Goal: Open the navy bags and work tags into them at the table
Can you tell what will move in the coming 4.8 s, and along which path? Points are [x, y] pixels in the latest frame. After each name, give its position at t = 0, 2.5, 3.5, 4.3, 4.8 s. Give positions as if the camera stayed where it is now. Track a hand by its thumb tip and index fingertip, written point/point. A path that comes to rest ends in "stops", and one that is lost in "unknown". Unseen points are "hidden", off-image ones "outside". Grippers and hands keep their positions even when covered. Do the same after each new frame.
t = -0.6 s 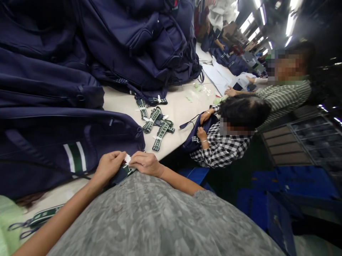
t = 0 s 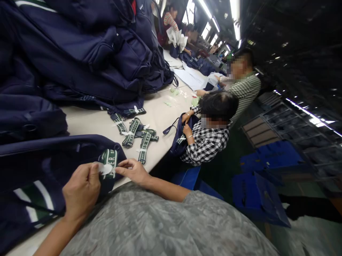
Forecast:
navy bag with green and white stripes: [48, 178] [48, 178] [48, 178] [17, 213] [20, 224]
folded green lettered strap: [108, 167] [147, 118] [148, 123] stops
right hand: [114, 171]/[116, 167] [145, 125]/[145, 125] [135, 151]/[132, 150] [134, 154]/[127, 141] [48, 184]/[26, 177]

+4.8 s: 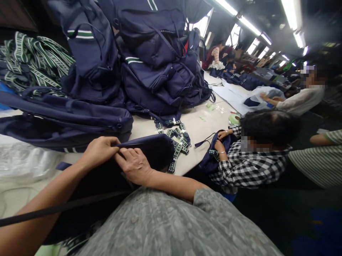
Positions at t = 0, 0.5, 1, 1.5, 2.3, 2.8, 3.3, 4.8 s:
navy bag with green and white stripes: [104, 181] [96, 182] [101, 181] [102, 178] [103, 175] [103, 169] [106, 169] [105, 165]
left hand: [119, 143]/[120, 148] [109, 138]/[103, 140] [116, 136]/[113, 138] [94, 139]/[100, 136] [95, 144]/[93, 135] [113, 159]/[110, 160] [121, 161]/[120, 163] [127, 165]/[127, 162]
right hand: [120, 161]/[113, 154] [114, 161]/[110, 155] [117, 159]/[113, 157] [120, 165]/[122, 167] [141, 165]/[139, 170] [143, 140]/[139, 136] [140, 160]/[145, 151] [142, 164]/[136, 158]

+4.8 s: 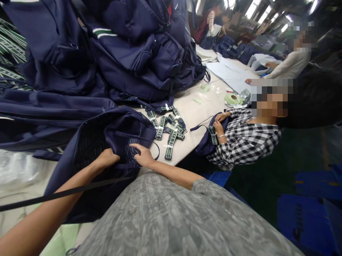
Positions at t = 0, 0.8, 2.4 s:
left hand: [119, 159]/[120, 155] [107, 161]/[106, 158] [129, 169]/[132, 164]
right hand: [136, 155]/[130, 151] [126, 158]/[128, 157] [181, 163]/[176, 163]

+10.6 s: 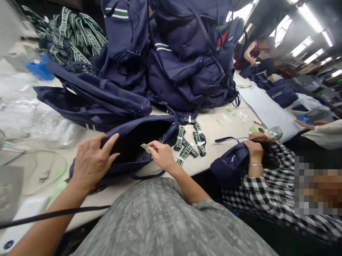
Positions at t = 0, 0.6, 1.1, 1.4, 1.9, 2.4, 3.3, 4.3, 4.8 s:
navy bag with green and white stripes: [128, 148] [123, 150] [120, 148] [122, 148] [117, 161] [119, 160] [123, 158] [121, 160] [122, 162]
small light green tag: [145, 147] [148, 159] [144, 152] [138, 148] [144, 164] [123, 152] [127, 148] hidden hidden
left hand: [115, 150]/[115, 136] [126, 160]/[129, 160] [115, 140]/[116, 129] [108, 124]/[109, 119] [105, 130]/[105, 133] unknown
right hand: [148, 147]/[146, 148] [152, 158]/[150, 161] [148, 151]/[146, 153] [142, 146]/[142, 148] [148, 162]/[148, 165] [126, 155]/[128, 154] [124, 151]/[123, 150] [150, 132]/[149, 133] [136, 145]/[125, 145]

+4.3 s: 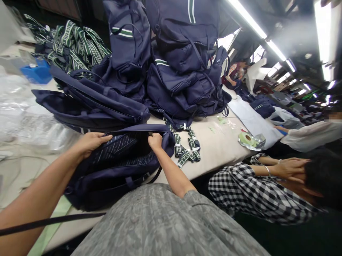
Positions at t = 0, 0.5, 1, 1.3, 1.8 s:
right hand: [148, 137]/[148, 139] [135, 150]/[124, 149] unknown

